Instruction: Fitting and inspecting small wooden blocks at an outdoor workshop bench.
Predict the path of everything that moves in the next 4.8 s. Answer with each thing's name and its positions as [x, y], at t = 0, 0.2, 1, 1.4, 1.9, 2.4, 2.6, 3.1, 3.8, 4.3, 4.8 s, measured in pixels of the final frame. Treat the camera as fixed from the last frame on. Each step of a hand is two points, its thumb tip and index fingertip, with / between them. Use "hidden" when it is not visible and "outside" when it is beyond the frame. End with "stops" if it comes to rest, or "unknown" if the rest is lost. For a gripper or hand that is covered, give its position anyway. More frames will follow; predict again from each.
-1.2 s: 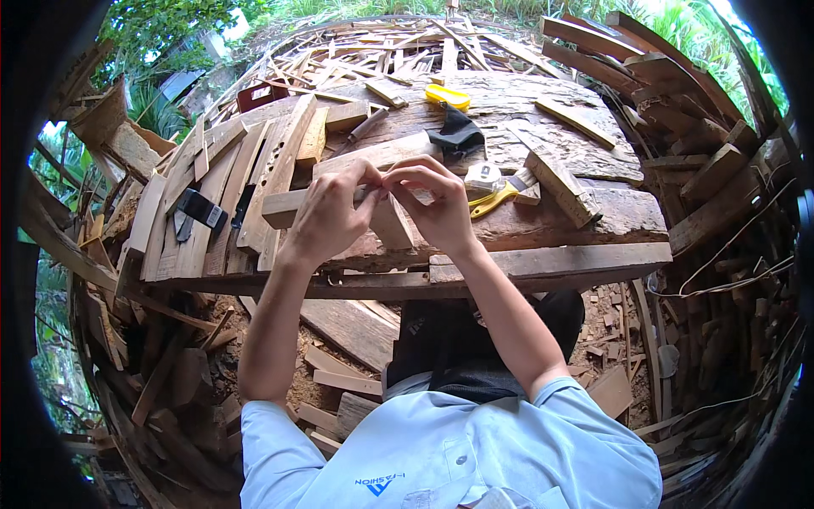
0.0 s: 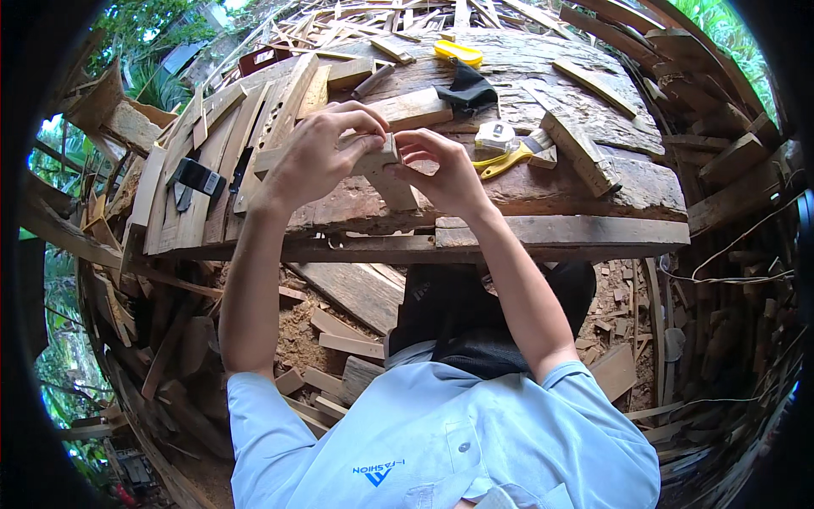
thick rectangular wooden block with handwriting: [580, 153] [580, 153] [580, 153] [573, 141] [569, 116] [455, 141] [442, 140] [453, 130] [445, 132] [488, 121] [582, 118]
right hand: [392, 172]/[390, 139] [393, 171]/[390, 138] [395, 171]/[396, 140] [563, 150]/[597, 134] [579, 142]/[594, 126] [490, 175]/[504, 127] [486, 174]/[499, 128] [485, 169]/[496, 125] [486, 168]/[497, 118] [517, 139]/[521, 110] [579, 121]/[601, 122]

